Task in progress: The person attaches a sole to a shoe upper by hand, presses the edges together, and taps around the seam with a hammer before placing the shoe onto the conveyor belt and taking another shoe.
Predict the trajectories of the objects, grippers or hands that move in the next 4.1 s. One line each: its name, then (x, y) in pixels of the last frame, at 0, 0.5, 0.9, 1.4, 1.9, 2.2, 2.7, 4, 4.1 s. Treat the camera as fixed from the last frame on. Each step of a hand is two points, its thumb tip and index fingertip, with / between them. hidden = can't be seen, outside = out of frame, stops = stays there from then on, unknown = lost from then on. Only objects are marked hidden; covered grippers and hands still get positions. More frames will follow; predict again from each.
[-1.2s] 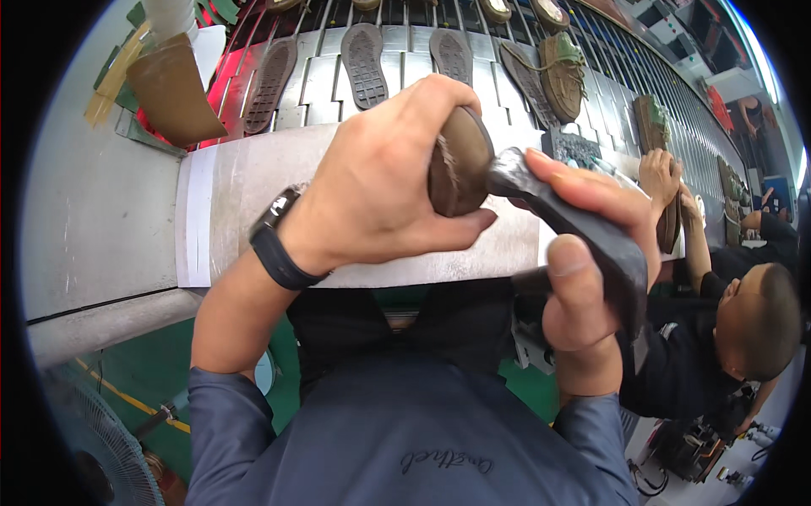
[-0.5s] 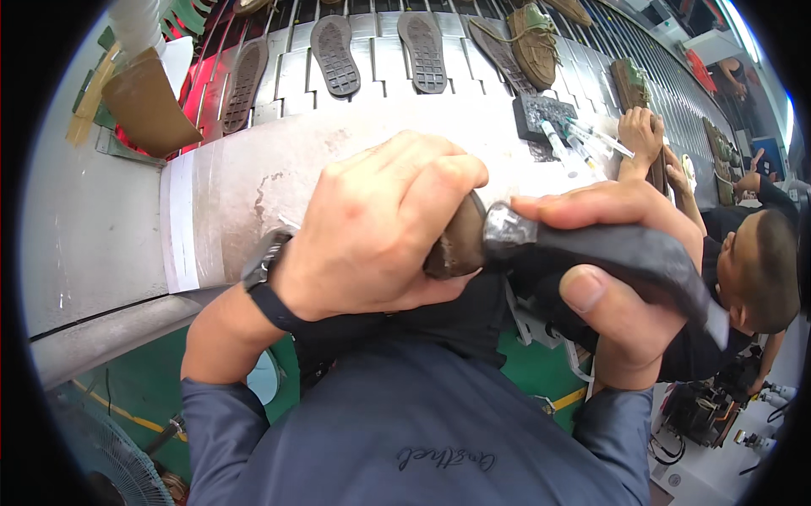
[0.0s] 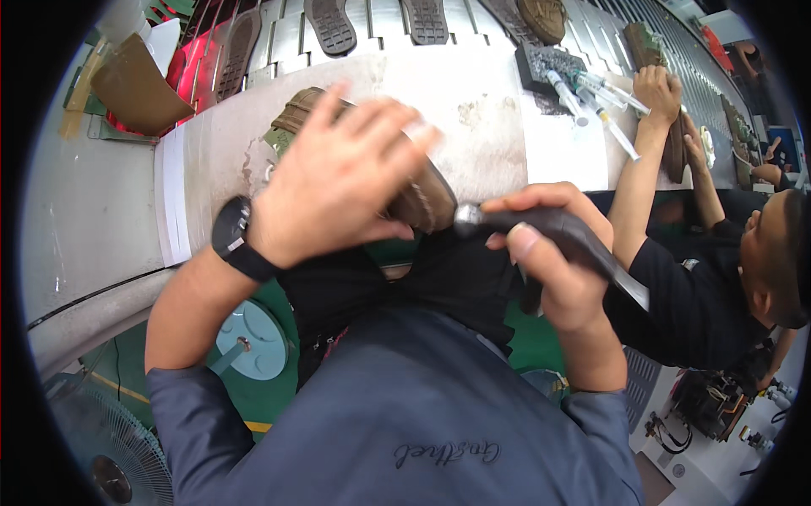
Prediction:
brown lace-up shoe with green collar: (374, 167) (362, 180) (361, 180) (373, 191) (389, 187) (397, 183) (391, 181) (223, 32) (223, 32)
black cobbler's hammer: (558, 237) (527, 241) (546, 216) (518, 192) (497, 130) (460, 116) (431, 89) (444, 74) (444, 74)
left hand: (397, 214)/(427, 146) (384, 207)/(402, 135) (379, 204)/(400, 137) (380, 209)/(403, 146) (389, 226)/(343, 103) (393, 218)/(311, 96) (386, 221)/(308, 104) (342, 240)/(326, 210) (342, 257)/(337, 232)
right hand: (514, 232)/(510, 199) (515, 219)/(502, 210) (513, 204)/(506, 184) (464, 191)/(458, 159) (469, 114)/(456, 94) (441, 67)/(426, 83) (403, 53)/(384, 74) (436, 132)/(422, 79) (423, 167)/(419, 103)

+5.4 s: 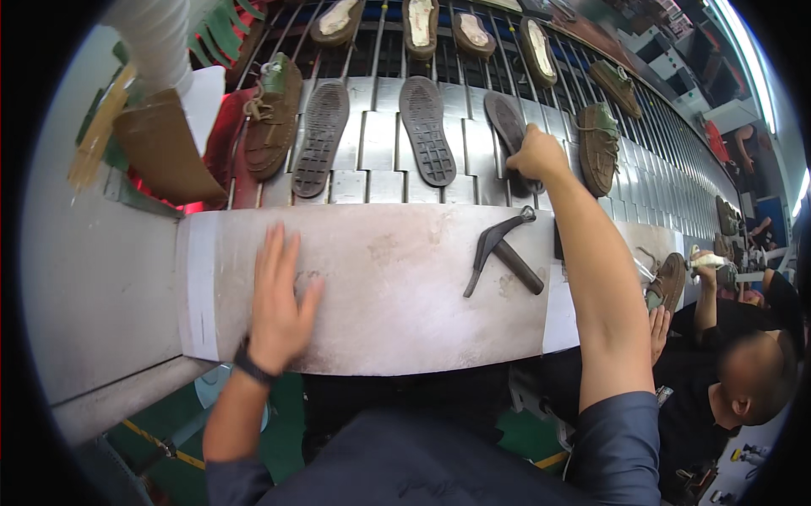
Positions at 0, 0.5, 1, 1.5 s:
dark rubber sole: (509, 137) (537, 33) (542, 25) (382, 250)
brown shoe upper with white underside: (539, 52) (539, 52) (538, 50) (343, 254)
left hand: (316, 280)/(294, 233) (313, 356)/(294, 324) (308, 332)/(296, 304) (300, 217)/(331, 192)
right hand: (511, 156)/(532, 135) (537, 59)/(556, 37) (539, 59)/(564, 41) (410, 298)/(403, 259)

